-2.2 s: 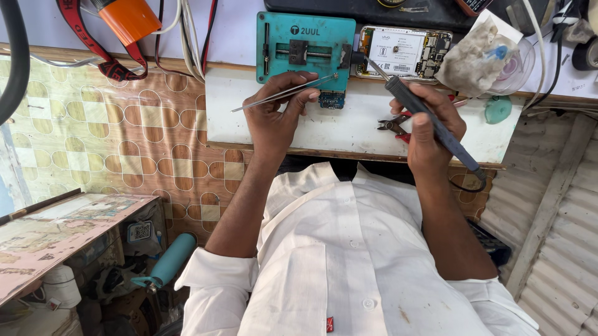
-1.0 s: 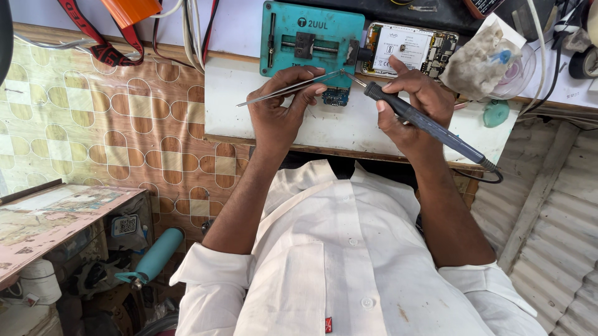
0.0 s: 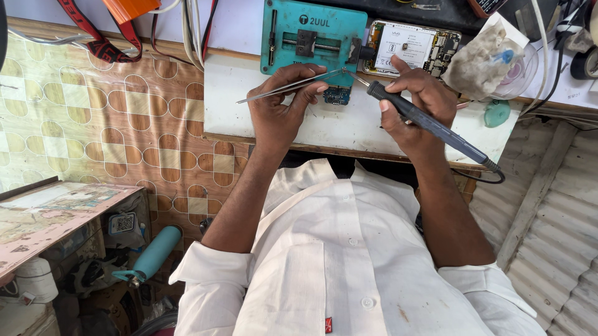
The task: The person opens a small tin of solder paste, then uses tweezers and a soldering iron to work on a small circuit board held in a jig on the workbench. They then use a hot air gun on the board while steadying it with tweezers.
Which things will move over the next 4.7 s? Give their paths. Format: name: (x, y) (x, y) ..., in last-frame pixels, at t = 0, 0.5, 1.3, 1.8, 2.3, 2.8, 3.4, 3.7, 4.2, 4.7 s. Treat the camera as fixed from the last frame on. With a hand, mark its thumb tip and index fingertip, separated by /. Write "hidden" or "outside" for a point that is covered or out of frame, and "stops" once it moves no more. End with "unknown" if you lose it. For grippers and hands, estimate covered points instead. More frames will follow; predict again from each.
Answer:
grey soldering iron: (424, 120) (426, 119) (465, 93) (445, 111) (425, 116) (420, 109) (419, 109) (417, 109) (420, 109) (424, 107)
left hand: (323, 85)/(311, 72) (322, 86)/(312, 73) (325, 84)/(314, 71) (323, 82)/(314, 69) (319, 81)/(310, 68) (318, 75)/(308, 62) stops
right hand: (382, 98)/(390, 91) (385, 98)/(394, 89) (460, 79)/(431, 84) (416, 89)/(416, 82) (387, 94)/(393, 85) (383, 89)/(389, 80) (382, 88)/(389, 79) (381, 85)/(386, 78) (383, 88)/(389, 79) (389, 85)/(395, 75)

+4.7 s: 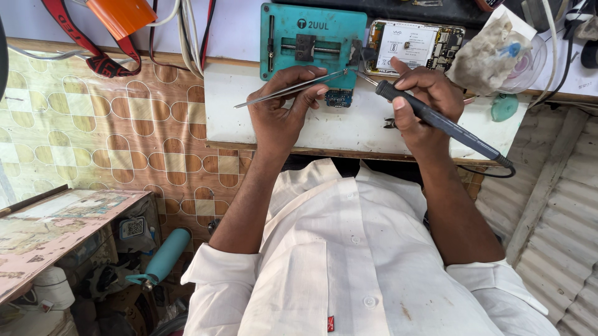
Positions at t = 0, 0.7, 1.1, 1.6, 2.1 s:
grey soldering iron: (433, 118) (429, 119) (428, 120) (434, 117) (442, 107)
right hand: (396, 97)/(401, 85) (393, 99)/(398, 88) (392, 98)/(397, 88) (398, 96)/(401, 84) (417, 89)/(417, 78)

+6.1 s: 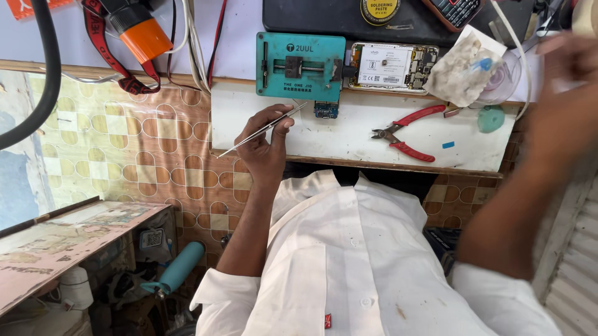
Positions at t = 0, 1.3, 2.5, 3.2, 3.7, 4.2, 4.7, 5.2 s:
metal tweezers: (263, 129) (247, 130) (251, 133) (350, 153) (411, 138) (349, 115) (349, 114) (336, 90)
left hand: (289, 118)/(280, 112) (276, 119)/(267, 111) (280, 122)/(270, 116) (323, 155)/(304, 144) (332, 131)/(305, 115) (329, 126)/(303, 109) (325, 126)/(302, 111) (323, 130)/(299, 111)
right hand: (537, 45)/(542, 44) (319, 82)/(315, 80) (322, 107)/(323, 92) (333, 139)/(339, 129) (376, 116)/(376, 108) (324, 105)/(326, 96) (323, 102)/(327, 93) (311, 120)/(323, 67)

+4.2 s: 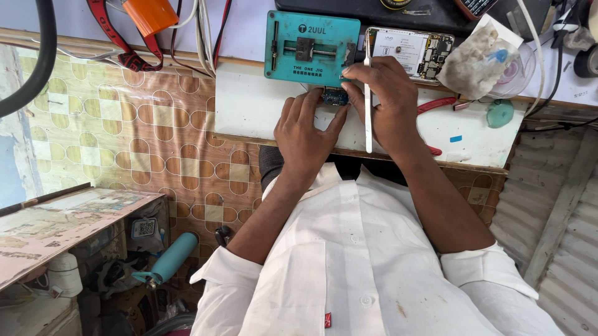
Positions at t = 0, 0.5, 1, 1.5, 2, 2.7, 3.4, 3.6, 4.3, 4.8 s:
metal tweezers: (368, 93) (368, 92) (357, 67) (353, 61) (353, 61) (354, 64) (363, 65) (365, 65) (369, 75) (419, 132)
left hand: (345, 107)/(319, 88) (340, 107)/(318, 89) (337, 111)/(315, 90) (338, 114)/(317, 94) (336, 110)/(316, 98) (334, 112)/(313, 100) (338, 111)/(316, 101) (337, 111)/(316, 101) (336, 113)/(314, 100) (334, 120)/(310, 100)
right hand: (342, 83)/(347, 72) (342, 80)/(348, 69) (326, 100)/(346, 40) (326, 91)/(344, 37) (323, 90)/(345, 38) (325, 95)/(343, 41) (334, 89)/(355, 45) (332, 87)/(355, 46) (331, 108)/(360, 53) (398, 103)/(398, 87)

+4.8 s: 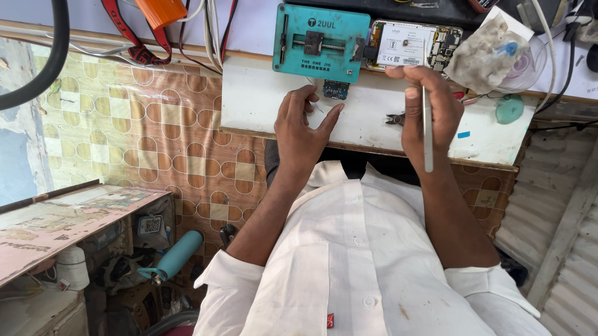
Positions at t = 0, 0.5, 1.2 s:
left hand: (340, 108)/(317, 88) (344, 104)/(325, 85) (301, 98)/(302, 86)

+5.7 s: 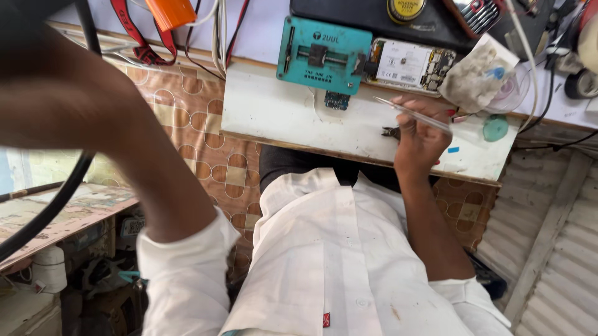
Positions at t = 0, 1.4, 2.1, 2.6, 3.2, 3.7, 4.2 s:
metal tweezers: (415, 114) (412, 87) (410, 88) (409, 91) (408, 91) (408, 94) (413, 96)
right hand: (398, 118)/(410, 108) (372, 85)/(392, 79) (370, 88)/(391, 80) (369, 89)/(390, 83) (366, 88)/(388, 81) (365, 89)/(387, 85) (371, 93)/(394, 87)

